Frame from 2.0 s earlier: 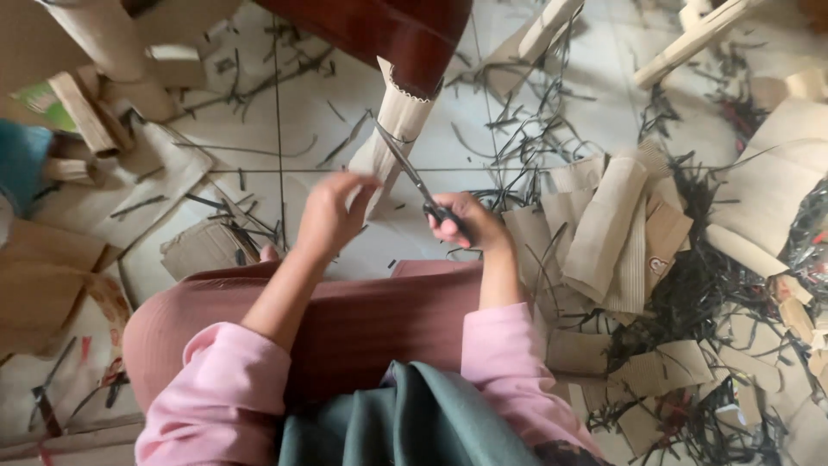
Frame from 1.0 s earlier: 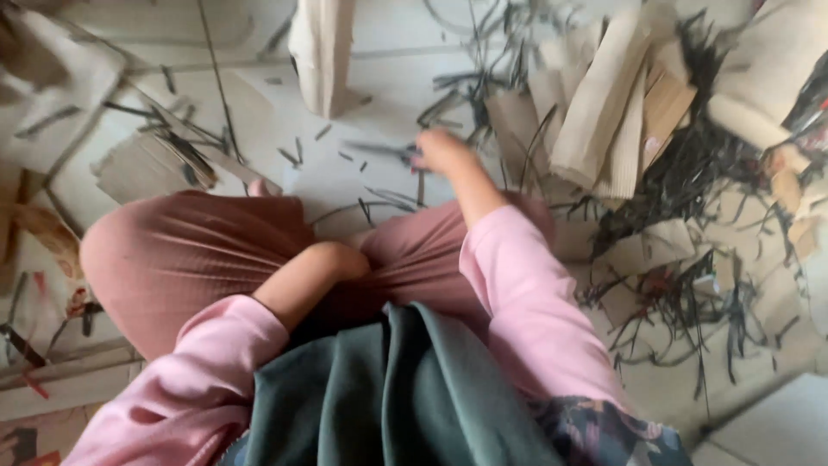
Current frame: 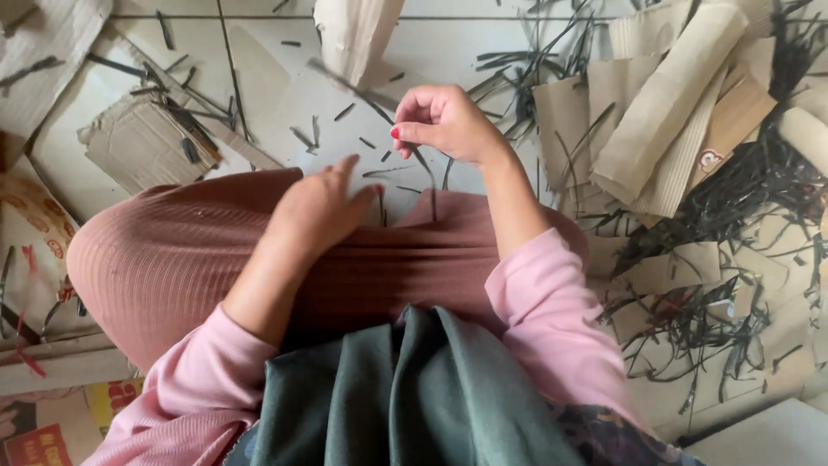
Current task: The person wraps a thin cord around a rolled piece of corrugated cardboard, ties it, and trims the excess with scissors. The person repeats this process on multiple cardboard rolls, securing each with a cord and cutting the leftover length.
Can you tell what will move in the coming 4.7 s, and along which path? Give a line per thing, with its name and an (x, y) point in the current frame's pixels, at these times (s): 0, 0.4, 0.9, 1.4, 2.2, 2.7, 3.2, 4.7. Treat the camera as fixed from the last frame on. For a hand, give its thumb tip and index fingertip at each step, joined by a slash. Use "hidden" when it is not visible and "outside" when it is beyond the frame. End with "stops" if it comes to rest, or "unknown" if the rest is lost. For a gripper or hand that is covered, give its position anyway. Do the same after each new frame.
thin black cord: (423, 164) outside outside outside (336, 2) (318, 10) (385, 77) (373, 38)
left hand: (377, 185)/(355, 155) (313, 94)/(303, 70) (304, 63)/(310, 59) (324, 13)/outside (326, 14)/outside (292, 37)/(307, 40) (357, 77)/(357, 84) (361, 57)/(364, 14)
right hand: (392, 133)/(400, 131) (509, 50)/(507, 39) (462, 15)/(462, 14) outside outside (402, 35)/(399, 18) (400, 75)/(398, 65) (378, 31)/(383, 43)

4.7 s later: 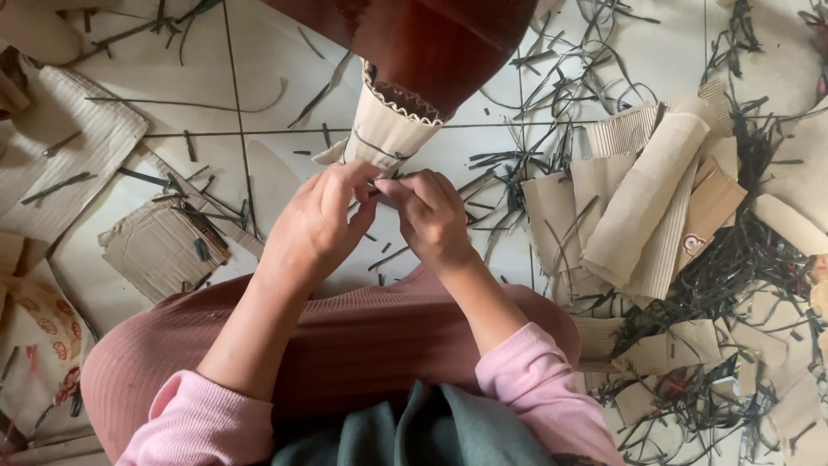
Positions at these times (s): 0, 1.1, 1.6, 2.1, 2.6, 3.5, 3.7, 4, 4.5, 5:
thin black cord: (378, 185) (369, 176) (367, 178) (372, 177) (385, 183) (376, 177) (371, 179) (374, 173) (367, 169) (367, 179)
left hand: (366, 195)/(370, 170) (334, 174)/(334, 184) (344, 166)/(352, 176) (338, 172)/(348, 184) (375, 192)/(373, 199) (367, 195)/(349, 164) (368, 197)/(352, 166) (363, 195)/(346, 164) (364, 192)/(344, 160) (357, 191)/(352, 172)
right hand: (382, 181)/(386, 188) (406, 168)/(402, 176) (385, 197)/(380, 205) (405, 180)/(400, 181) (393, 203)/(391, 198) (375, 208)/(374, 211) (372, 199)/(373, 198) (378, 193)/(375, 189) (376, 188)/(373, 185) (376, 194)/(374, 192)

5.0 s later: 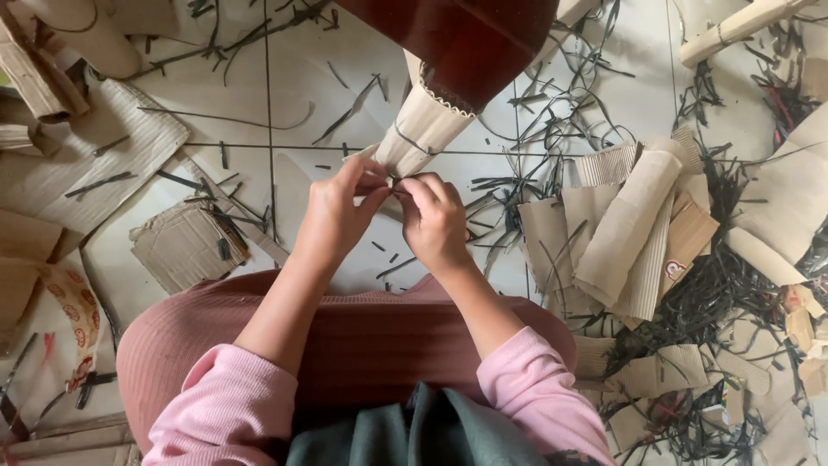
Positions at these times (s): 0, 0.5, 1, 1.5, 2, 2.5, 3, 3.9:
black-handled scissors: (415, 221) (415, 221) (415, 221) (428, 227) (436, 231) (483, 240) (443, 230) (437, 232)
left hand: (383, 189)/(381, 171) (400, 184)/(400, 190) (373, 170)/(378, 180) (411, 183)/(399, 187) (396, 188)/(391, 187) (392, 194)/(388, 191) (383, 201)/(381, 200) (375, 222)/(380, 215)
right hand: (400, 190)/(400, 188) (400, 191)/(399, 188) (418, 179)/(431, 183) (403, 202)/(400, 198) (451, 247)/(451, 232) (495, 267)/(488, 247) (452, 262)/(440, 237) (446, 259)/(448, 249)

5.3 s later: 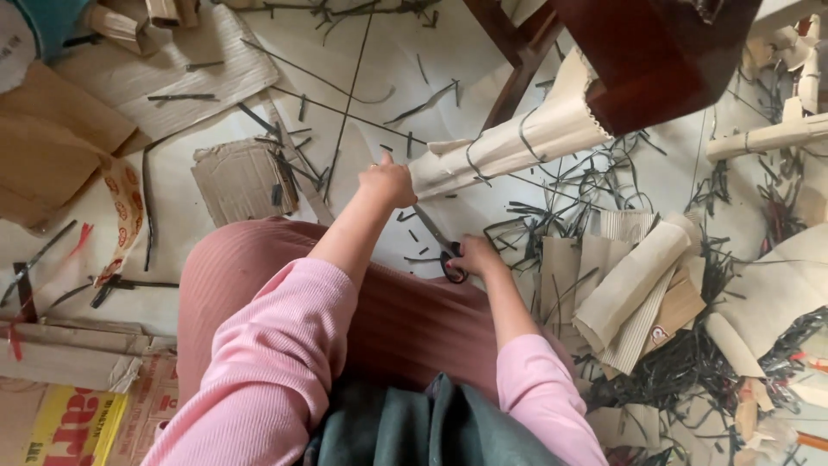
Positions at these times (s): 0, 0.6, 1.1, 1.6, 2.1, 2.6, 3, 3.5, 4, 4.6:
black-handled scissors: (442, 243) (443, 246) (454, 241) (517, 252) stops
long thin black cord: hidden hidden hidden hidden hidden hidden hidden (509, 266) (523, 247) (517, 252)
left hand: (414, 200)/(400, 172) (400, 194)/(396, 190) (396, 197)/(392, 193) (424, 277)/(411, 254) (422, 332)/(414, 334) (418, 310)/(427, 328) (415, 311)/(431, 325) (426, 324)/(424, 336) (523, 258)/(505, 253) (465, 273)/(467, 276)
right hand: (448, 265)/(461, 256) (449, 264)/(462, 258) (447, 263)/(459, 258) (567, 264)/(574, 256) (519, 243)/(521, 229) (558, 217)/(556, 215) (581, 219)/(578, 216) (506, 261)/(508, 266) (491, 295)/(480, 281) (546, 232)/(541, 224)

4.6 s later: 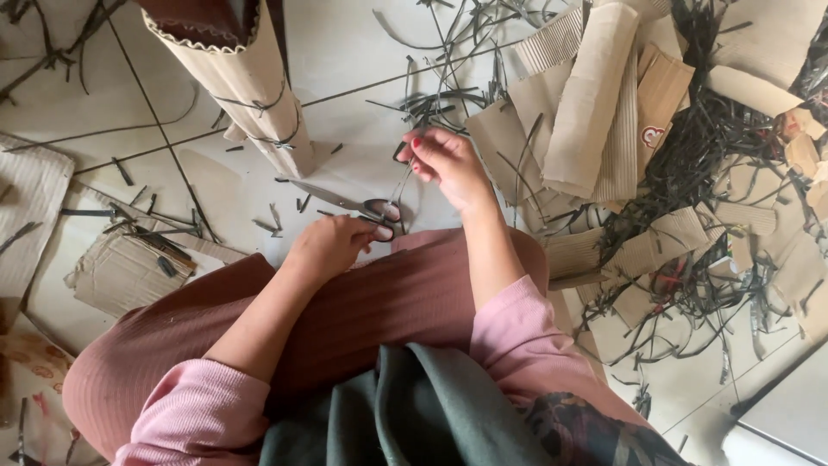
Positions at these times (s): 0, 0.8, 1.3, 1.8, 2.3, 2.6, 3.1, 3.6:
long thin black cord: (402, 181) (358, 150) (379, 111) (398, 113) (407, 140) (407, 140) (429, 153) (437, 158)
left hand: (367, 235)/(376, 233) (322, 199)/(334, 200) (341, 198)/(359, 200) (354, 195)/(373, 202) (378, 204)/(397, 212) (386, 206)/(400, 222) (369, 203)/(370, 190) (374, 219)/(384, 215)
right hand: (412, 145)/(404, 139) (404, 150)/(392, 149) (439, 129)/(424, 131) (459, 124)/(443, 120) (457, 111)/(442, 107) (457, 108)/(440, 103) (494, 110)/(488, 104) (500, 106)/(512, 92)

